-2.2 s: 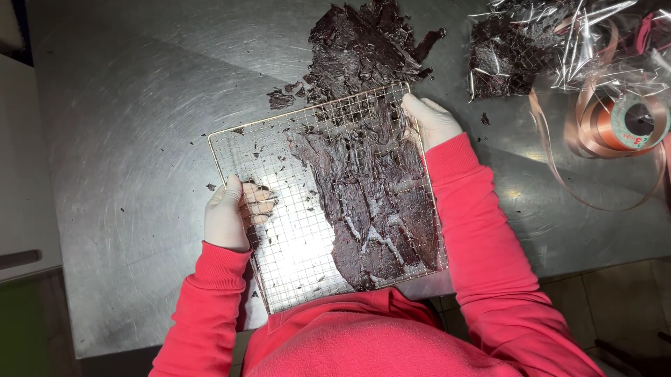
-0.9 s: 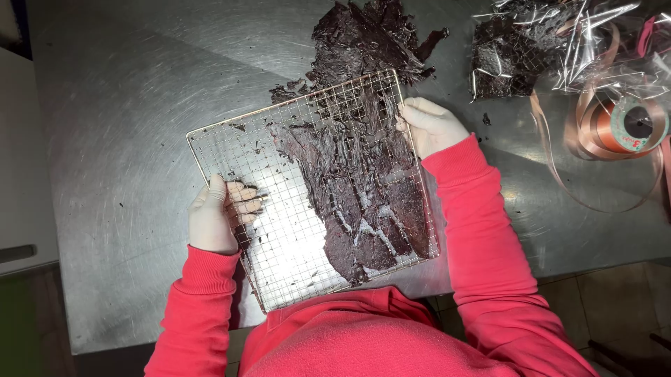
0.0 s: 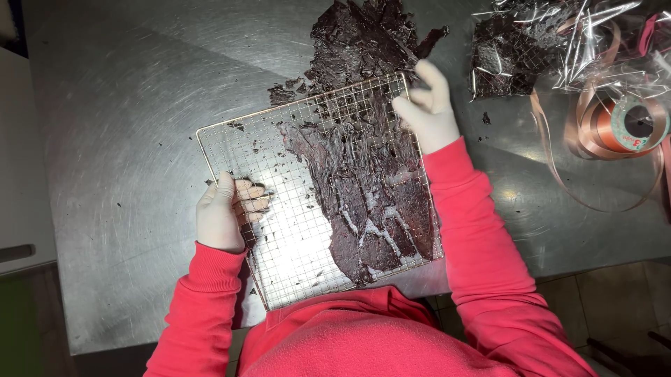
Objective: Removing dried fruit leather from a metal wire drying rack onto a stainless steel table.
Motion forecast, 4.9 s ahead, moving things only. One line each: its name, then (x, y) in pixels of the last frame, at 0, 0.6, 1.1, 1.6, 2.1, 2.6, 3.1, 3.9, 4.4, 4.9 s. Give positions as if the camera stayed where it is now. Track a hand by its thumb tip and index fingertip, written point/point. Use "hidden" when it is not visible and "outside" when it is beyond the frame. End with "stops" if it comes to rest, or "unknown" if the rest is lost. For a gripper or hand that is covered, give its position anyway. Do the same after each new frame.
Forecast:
metal wire drying rack: (328, 192) (333, 196) (332, 197) (327, 193) (332, 203) (331, 198) (326, 203) (321, 209) stops
narrow fruit leather strip: (384, 111) (393, 114) (409, 98) hidden hidden hidden hidden hidden hidden hidden
large fruit leather piece: (317, 165) (326, 169) (322, 171) (314, 165) (321, 169) (322, 166) (318, 171) (315, 175) (317, 177) (321, 181)
right hand: (399, 102)/(408, 74) (400, 107)/(401, 96) (423, 92)/(422, 87) (412, 33)/(412, 10) (273, 118)/(293, 127) (270, 120)/(294, 127) (281, 119)/(309, 128) (275, 124)/(304, 137) (278, 132)/(303, 135) (296, 117)/(321, 122)

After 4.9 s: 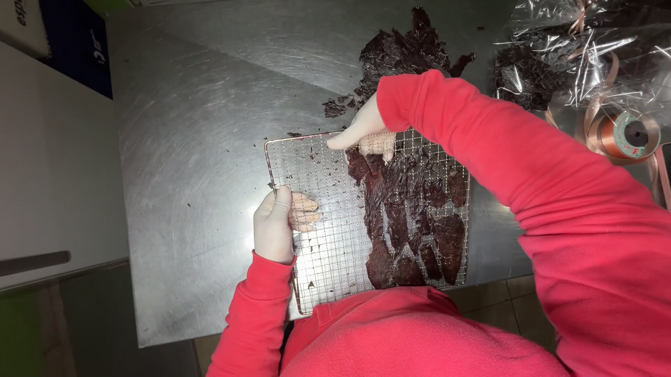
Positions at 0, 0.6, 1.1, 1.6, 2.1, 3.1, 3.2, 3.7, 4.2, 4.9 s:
metal wire drying rack: (371, 217) (349, 160) (377, 115) (377, 181) (383, 194) (400, 201) (406, 203) (415, 192) (414, 188) (416, 205)
large fruit leather piece: (370, 186) (323, 149) (340, 116) (342, 198) (349, 209) (372, 213) (378, 209) (391, 203) (391, 197) (384, 213)
small reddish fruit leather piece: hidden hidden hidden (347, 103) (352, 118) (375, 126) (381, 125) (389, 116) (391, 107) (383, 128)
left hand: (282, 188)/(301, 197) (240, 190)/(264, 190) (286, 195)/(303, 180) (290, 177)/(309, 179) (303, 192)/(313, 191) (325, 191)/(342, 189) (329, 193)/(344, 193) (343, 187)/(350, 181) (345, 177)/(349, 173) (339, 198)/(361, 196)
right hand: (352, 126)/(369, 131) (460, 102)/(431, 91) (469, 153)/(456, 152) (465, 180)/(449, 169) (465, 190)/(449, 182) (488, 201)/(471, 193) (496, 205)/(481, 192) (508, 193)/(493, 191) (505, 186)/(493, 180) (502, 196)/(491, 191)

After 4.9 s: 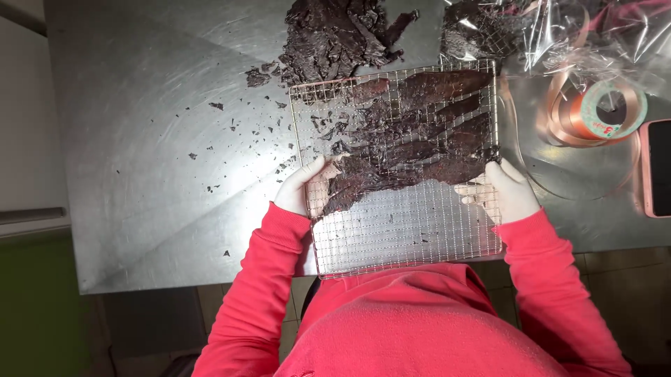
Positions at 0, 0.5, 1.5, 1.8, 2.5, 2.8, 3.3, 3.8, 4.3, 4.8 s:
metal wire drying rack: (401, 173) (412, 177) (409, 180) (410, 180) (414, 178) (414, 178) (416, 177) (417, 172) (421, 176) (426, 176)
large fruit leather piece: (367, 180) (378, 185) (377, 190) (377, 190) (380, 192) (381, 192) (382, 192) (383, 189) (389, 192) (393, 195)
small reddish fruit leather piece: (368, 89) (380, 93) (382, 95) (383, 94) (388, 94) (387, 95) (389, 93) (390, 89) (395, 95) (402, 95)
left hand: (318, 162)/(341, 161) (332, 172)/(355, 169) (327, 184)/(352, 186) (324, 183)/(356, 184) (327, 170)/(371, 173) (325, 175)/(374, 183) (312, 183)/(374, 181) (309, 185)/(345, 171) (315, 180)/(385, 183) (326, 179)/(383, 186)
right hand: (492, 165)/(481, 160) (506, 171)/(497, 170) (503, 175)/(498, 179) (506, 176)/(500, 177) (510, 176)/(502, 176) (513, 177)/(504, 176) (512, 177)/(502, 174) (514, 177)/(508, 176) (444, 208)/(459, 179) (409, 210)/(413, 191)

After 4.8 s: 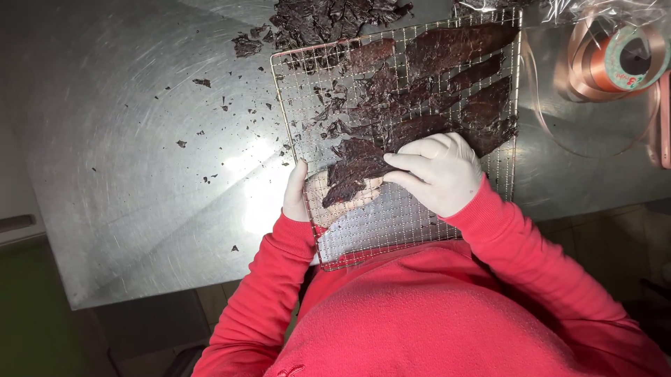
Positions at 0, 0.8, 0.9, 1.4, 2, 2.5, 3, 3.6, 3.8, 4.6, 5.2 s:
metal wire drying rack: (405, 141) (393, 142) (392, 142) (396, 143) (386, 130) (383, 142) (380, 139) (387, 145) (389, 144) (395, 139) (388, 142)
large fruit leather piece: (371, 165) (365, 163) (365, 163) (370, 165) (461, 123) outside hidden hidden hidden hidden hidden
small reddish fruit leather piece: (371, 53) (361, 52) (361, 53) (365, 53) (347, 44) (342, 49) (336, 46) (342, 61) (341, 62) (346, 59) (345, 52)
left hand: (298, 156)/(360, 157) (295, 161)/(354, 153) (292, 161)/(354, 152) (302, 168)/(349, 158) (283, 170)/(356, 149) (290, 170)/(355, 148) (290, 165)/(355, 142) (299, 121)/(311, 112) (301, 122)/(312, 116) (298, 116)/(307, 123) (294, 115)/(313, 113)
right hand: (390, 180)/(392, 160) (382, 179)/(385, 152) (381, 178)/(384, 153) (380, 182)/(379, 150) (436, 151)/(452, 143) outside (323, 16)/outside (327, 45)/(330, 47) (326, 45)/(329, 47) (330, 42)/(334, 42) (322, 105)/(319, 99)

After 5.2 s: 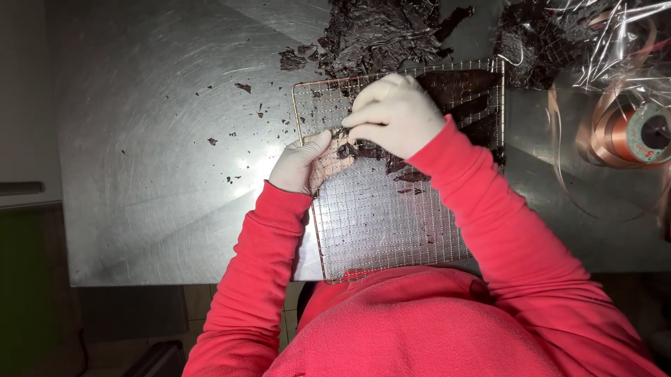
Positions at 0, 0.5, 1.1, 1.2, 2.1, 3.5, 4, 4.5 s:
metal wire drying rack: (405, 173) (413, 169) (411, 169) (411, 169) (416, 167) (418, 177) stops
small reddish fruit leather piece: (381, 85) (382, 80) (383, 83) (383, 83) (390, 83) (391, 95) stops
left hand: (323, 132)/(340, 133) (327, 134)/(341, 137) (328, 135)/(344, 135) (328, 136)/(345, 132) (331, 140)/(350, 134) (330, 81)/(359, 87) (333, 82)/(364, 95) (329, 83)/(360, 92)
right hand: (352, 128)/(352, 122) (352, 133)/(352, 123) (358, 130)/(355, 123) (360, 129)/(354, 120) (363, 136)/(364, 133) (380, 80)/(387, 90) (378, 81)/(384, 87) (386, 79)/(390, 69)

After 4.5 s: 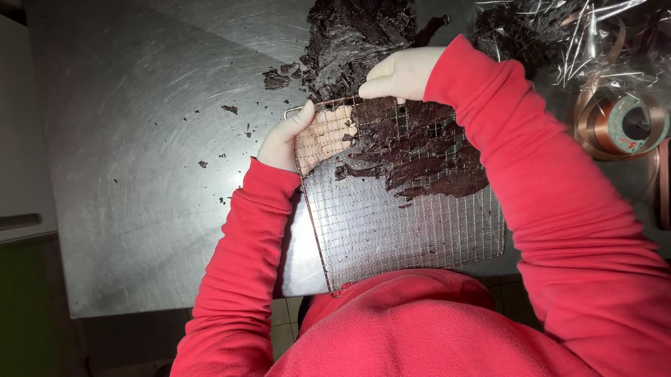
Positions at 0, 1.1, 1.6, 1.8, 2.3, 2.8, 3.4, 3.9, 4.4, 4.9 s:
small reddish fruit leather piece: (374, 108) (376, 63) hidden hidden hidden hidden hidden hidden hidden hidden
left hand: (308, 103)/(339, 107) (297, 102)/(337, 110) (302, 106)/(338, 112) (301, 105)/(339, 114) (301, 106)/(339, 123) (303, 110)/(341, 115) (307, 112)/(340, 110) (303, 114)/(335, 108) (301, 113)/(332, 105) (310, 118)/(345, 125)
right hand: (362, 93)/(367, 83) (363, 75)/(369, 70) (347, 129)/(344, 127) (347, 129)/(341, 125) (350, 140)/(347, 132) (347, 139)/(347, 131) (342, 87)/(336, 75) (338, 99)/(334, 100) (337, 105)/(334, 92) (369, 106)/(369, 93)

